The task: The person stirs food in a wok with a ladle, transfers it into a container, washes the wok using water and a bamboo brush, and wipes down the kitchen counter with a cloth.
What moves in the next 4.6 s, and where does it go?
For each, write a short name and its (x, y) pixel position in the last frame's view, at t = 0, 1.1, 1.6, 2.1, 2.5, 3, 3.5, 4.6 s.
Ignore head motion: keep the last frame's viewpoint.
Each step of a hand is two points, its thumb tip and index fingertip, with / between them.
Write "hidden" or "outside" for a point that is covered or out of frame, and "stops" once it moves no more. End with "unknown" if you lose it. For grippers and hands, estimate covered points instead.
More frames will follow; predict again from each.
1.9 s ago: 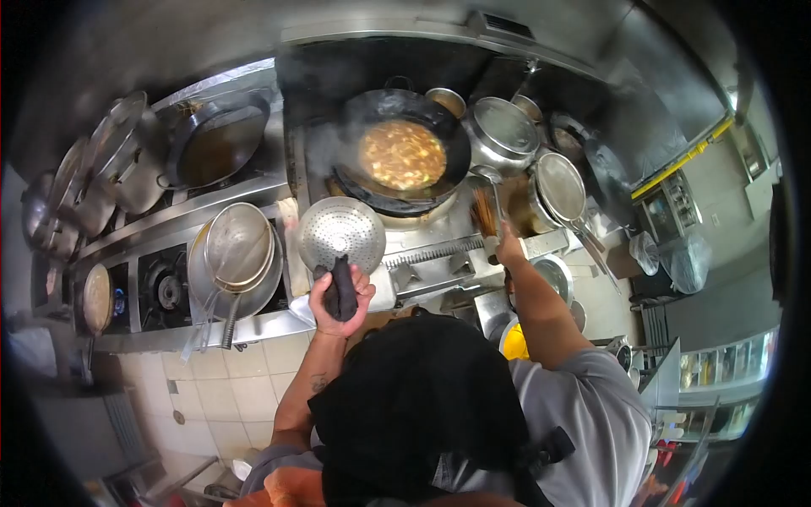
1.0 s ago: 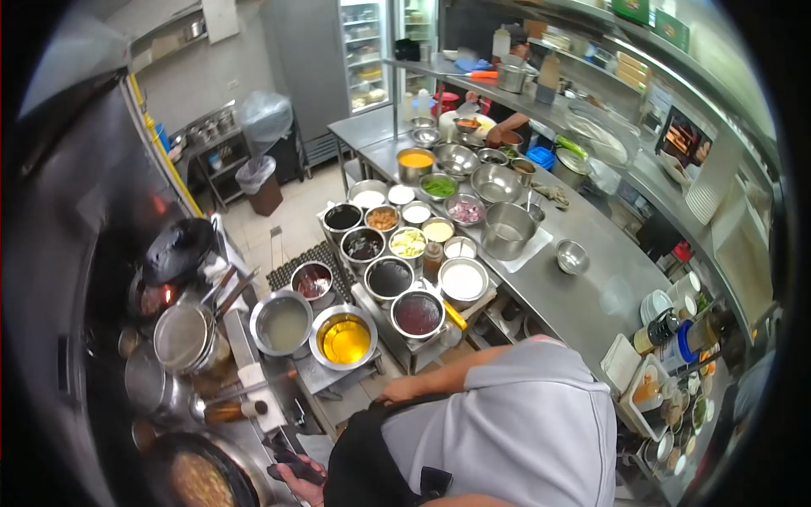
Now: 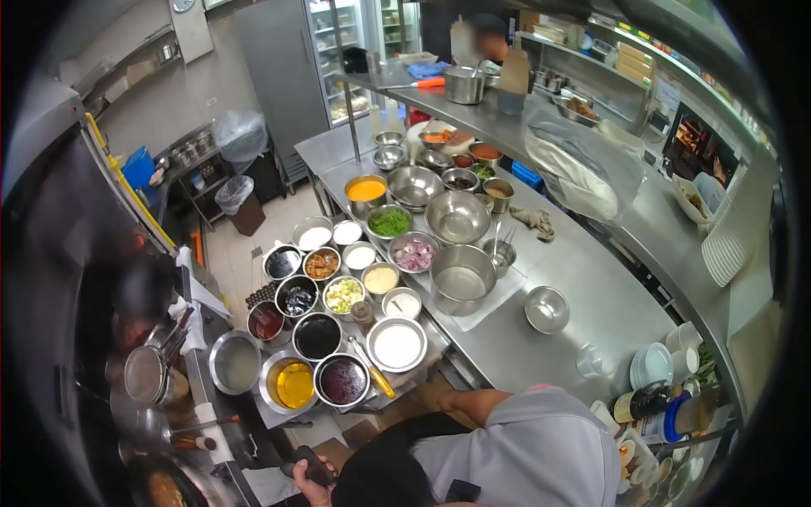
dark folded cloth: (312, 466) (337, 466) (341, 460) (332, 454) (304, 476) (245, 503) outside outside
left hand: (300, 458)/(321, 458) (322, 447)/(343, 449) (327, 439)/(346, 441) (323, 449)/(330, 446) (309, 464)/(314, 466) (243, 494)/(245, 487) outside outside
right hand: (440, 405)/(440, 404) (442, 404)/(441, 404) (449, 413)/(448, 412) (449, 404)/(456, 402) (400, 408)/(410, 406) (321, 445)/(333, 442) (265, 449)/(264, 444) (256, 443)/(261, 443)

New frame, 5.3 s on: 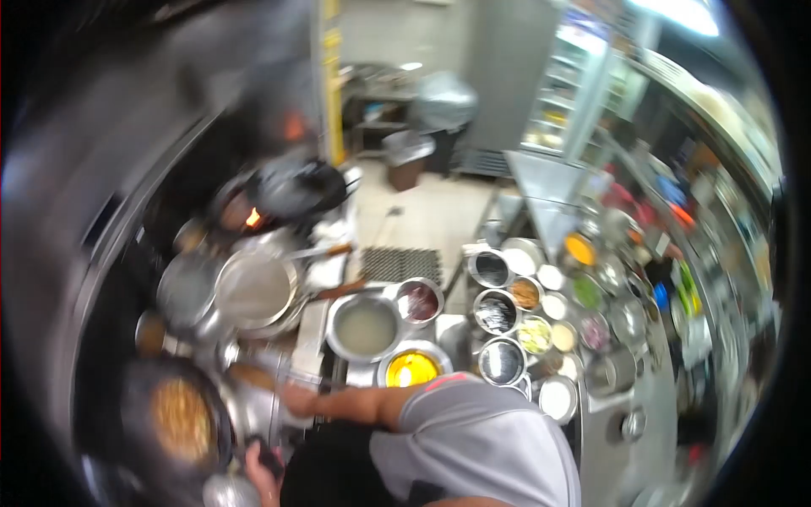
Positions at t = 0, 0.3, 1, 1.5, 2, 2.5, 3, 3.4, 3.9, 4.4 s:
long metal ladle with wooden grip: (266, 368) (268, 368) (204, 363) (186, 427) (209, 418) (189, 422) (188, 431) (195, 413) (213, 421) (212, 432)
dark folded cloth: (265, 456) (260, 460) (242, 506) outside outside outside outside outside outside outside
stir-fried noodles with vegetables: (181, 420) (181, 420) (181, 420) (179, 429) (181, 431) (183, 435) (182, 438) (183, 432) (182, 437) (178, 444)
left hand: (249, 440)/(259, 443) (253, 452)/(255, 443) (230, 499)/(240, 495) outside outside outside outside outside stops
right hand: (289, 401)/(281, 386) (306, 396)/(299, 375) (258, 393)/(241, 379) (219, 427)/(195, 418) (226, 422)/(204, 411) (212, 420)/(190, 413) (217, 427)/(190, 422) (217, 418)/(194, 410) (233, 430)/(208, 418) (238, 446)/(220, 429)

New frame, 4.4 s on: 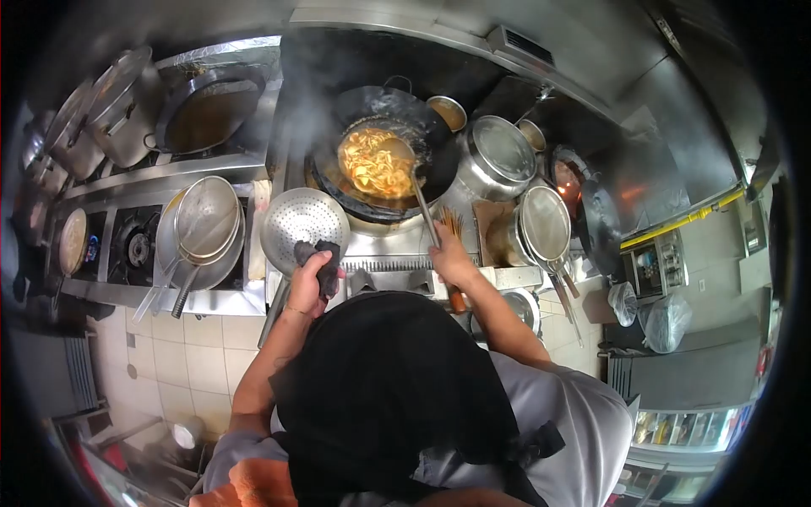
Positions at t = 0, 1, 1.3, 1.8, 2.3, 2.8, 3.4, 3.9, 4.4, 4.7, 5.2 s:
black wok: (384, 153) (384, 153) (384, 154) (381, 153) (376, 175) (380, 209) (523, 467) outside outside outside outside
long metal ladle with wooden grip: (423, 207) (420, 194) (463, 179) (441, 161) (446, 196) (373, 340) outside outside outside outside outside
dark folded cloth: (322, 264) (345, 238) (359, 211) (384, 212) (339, 235) (330, 293) outside outside outside outside outside
stir-fried noodles with vegetables: (378, 162) (395, 164) (393, 161) (395, 155) (361, 171) (377, 255) outside outside outside outside outside
left hand: (326, 249)/(332, 253) (342, 211)/(354, 229) (356, 186)/(369, 207) (387, 191)/(389, 200) (346, 227)/(347, 233) (340, 287)/(336, 293) outside outside outside outside outside
right hand: (437, 243)/(441, 219) (434, 235)/(435, 212) (465, 223)/(471, 199) (448, 197)/(453, 173) (451, 257)/(462, 225) (384, 373)/(379, 352) outside outside outside outside outside

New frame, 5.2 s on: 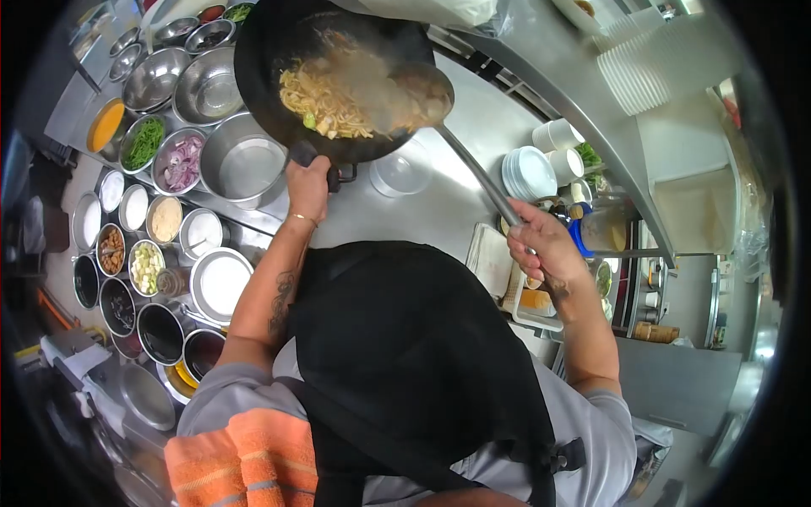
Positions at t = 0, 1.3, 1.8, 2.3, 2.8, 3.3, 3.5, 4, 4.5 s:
black wok: (336, 74) (351, 80) (355, 76) (360, 76) (366, 74) stops
long metal ladle with wooden grip: (473, 165) (461, 171) (467, 176) (479, 174) (462, 194) (459, 194) (477, 202) (473, 179) (485, 188)
dark folded cloth: (313, 162) (323, 168) (329, 167) (337, 161) (341, 160) (343, 157) (346, 158) (345, 165) (348, 168)
stir-fried noodles with vegetables: (340, 99) (364, 116) (362, 115) (360, 109) (368, 111) (373, 109) (374, 109) (371, 121) (370, 119)
left hand: (327, 156)/(324, 156) (336, 164)/(334, 160) (342, 164)/(339, 157) (348, 160)/(343, 144) (351, 155)/(347, 145) (355, 155)/(350, 143) (357, 155)/(351, 141) (358, 163)/(351, 151) (359, 166)/(349, 150)
right hand: (515, 230)/(503, 200) (482, 236)/(488, 195) (490, 249)/(497, 208) (516, 255)/(514, 215) (496, 270)/(496, 229) (503, 276)/(499, 237) (522, 283)/(517, 246) (496, 243)/(500, 205) (528, 259)/(522, 221)

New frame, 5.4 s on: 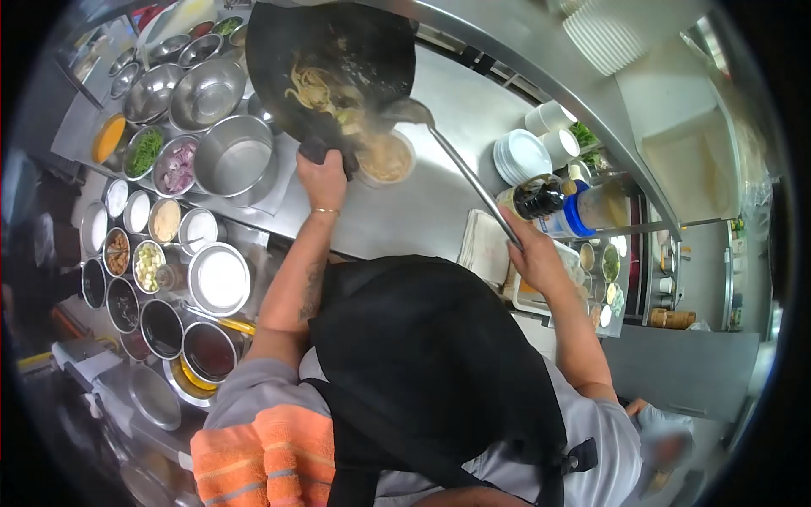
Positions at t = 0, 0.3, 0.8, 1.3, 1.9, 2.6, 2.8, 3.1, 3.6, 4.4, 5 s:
black wok: (331, 76) (330, 73) (331, 74) (333, 78) (330, 84) (329, 85) (336, 82) (339, 79) (320, 70) (299, 75) (185, 393)
long metal ladle with wooden grip: (459, 165) (390, 93) (406, 89) (431, 81) (448, 102) (450, 134) (450, 168) (456, 166) (450, 148) (434, 157) (196, 409)
dark folded cloth: (322, 152) (317, 151) (313, 155) (315, 159) (312, 163) (318, 175) (325, 170) (327, 162) (307, 156) (284, 156) (286, 459)
stir-fried noodles with vegetables: (342, 112) (351, 110) (359, 114) (364, 120) (365, 124) (370, 129) (380, 150) (385, 160) stops
left hand: (332, 148)/(323, 138) (328, 145)/(324, 141) (325, 148)/(322, 148) (326, 150)/(322, 147) (326, 157)/(320, 151) (332, 165)/(328, 162) (337, 162)/(327, 157) (338, 154)/(329, 148) (317, 149)/(308, 143) (296, 152)/(292, 148) (270, 458)/(278, 456)
right hand: (512, 238)/(500, 196) (433, 163)/(423, 113) (462, 164)/(444, 119) (478, 158)/(465, 112) (490, 174)/(482, 131) (488, 209)/(486, 169) (493, 241)/(490, 199) (504, 239)/(497, 197) (503, 218)/(492, 177) (492, 240)/(488, 199) (322, 398)/(275, 387)

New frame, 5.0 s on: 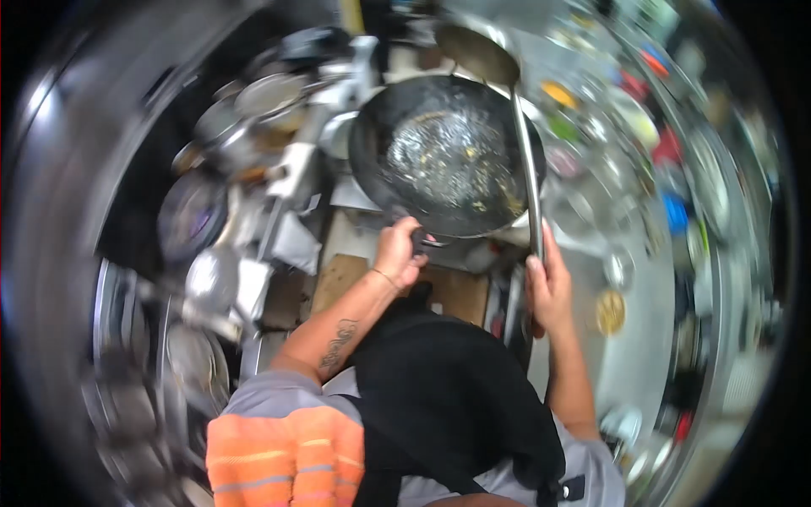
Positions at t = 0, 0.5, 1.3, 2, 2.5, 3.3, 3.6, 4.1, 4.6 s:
black wok: (446, 157) (217, 193) (188, 213) stops
long metal ladle with wooden grip: (526, 158) (239, 183) (198, 156) (213, 111) (206, 108) (219, 107) (214, 114) (200, 140) (180, 162)
dark folded cloth: (412, 233) (221, 236) (210, 245) (239, 273) hidden hidden hidden hidden hidden
left hand: (414, 218)/(418, 226) (221, 225)/(225, 227) (206, 233)/(213, 236) (244, 263)/(234, 275) (211, 177)/(201, 173) (203, 186)/(203, 195) (208, 191)/(207, 194) (183, 171)/(188, 176) (147, 180)/(146, 185)
right hand: (529, 258)/(540, 221) (282, 210)/(271, 189) (199, 144)/(195, 143) (226, 130)/(220, 114) (217, 103)/(214, 105) (229, 123)/(228, 110) (218, 112)/(220, 112) (224, 125)/(219, 131) (159, 179)/(164, 175)

